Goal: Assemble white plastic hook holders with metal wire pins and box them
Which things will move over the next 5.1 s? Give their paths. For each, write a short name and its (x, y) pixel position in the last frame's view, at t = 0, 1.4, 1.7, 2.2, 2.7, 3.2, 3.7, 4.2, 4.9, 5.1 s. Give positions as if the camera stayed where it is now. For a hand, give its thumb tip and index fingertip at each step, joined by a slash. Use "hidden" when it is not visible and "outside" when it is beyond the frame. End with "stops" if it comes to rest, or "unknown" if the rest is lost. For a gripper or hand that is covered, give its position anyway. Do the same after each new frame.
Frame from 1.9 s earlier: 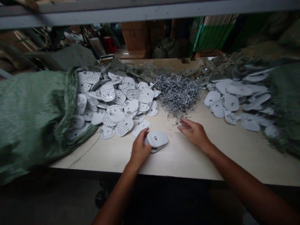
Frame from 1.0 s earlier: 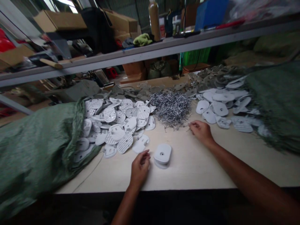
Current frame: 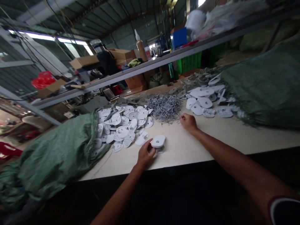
white plastic hook holder: (158, 142) (159, 141) (159, 141) (162, 137) stops
bent metal wire spring pin: (180, 119) (183, 118) (184, 118) (185, 117) (183, 116) (171, 127) (163, 151) (165, 150) stops
left hand: (155, 148)/(153, 139) (157, 148)/(157, 140) (157, 148)/(157, 140) (161, 144)/(159, 135) (153, 148)/(151, 142) (154, 144)/(157, 146) (161, 150)/(162, 154) (164, 150)/(164, 153) (163, 149)/(164, 150) (163, 148)/(161, 144)
right hand: (180, 119)/(180, 121) (180, 115)/(182, 116) (183, 114)/(185, 114) (184, 114)/(185, 114) (183, 112)/(184, 112) (176, 128)/(174, 126) (170, 151)/(166, 149) (166, 147)/(170, 148) stops

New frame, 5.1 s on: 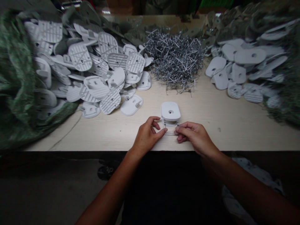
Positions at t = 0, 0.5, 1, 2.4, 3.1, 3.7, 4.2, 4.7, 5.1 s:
white plastic hook holder: (171, 112) (171, 112) (180, 121) (178, 118) (178, 118) (183, 119) (183, 109) (198, 105) (195, 109)
bent metal wire spring pin: (171, 131) (172, 134) (174, 137) hidden hidden hidden hidden hidden hidden
left hand: (167, 130)/(163, 122) (169, 132)/(167, 126) (173, 137)/(172, 116) (172, 125)/(169, 119) (172, 125)/(170, 117) (173, 122)/(172, 113) (172, 115)/(175, 107) (182, 113)/(189, 103) (183, 109)/(176, 110)

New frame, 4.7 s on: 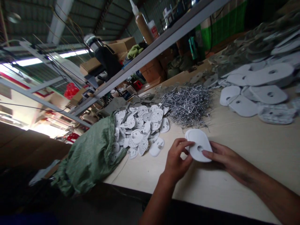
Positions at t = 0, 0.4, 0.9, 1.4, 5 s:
white plastic hook holder: (199, 146) (198, 150) (192, 148) (193, 151) hidden
left hand: (190, 154)/(193, 143) (187, 150)/(189, 149) (193, 156)/(189, 148) (194, 157)/(192, 149) unknown
right hand: (202, 150)/(196, 143) (200, 156)/(194, 145) (199, 160)/(191, 147) (199, 161)/(195, 151) unknown

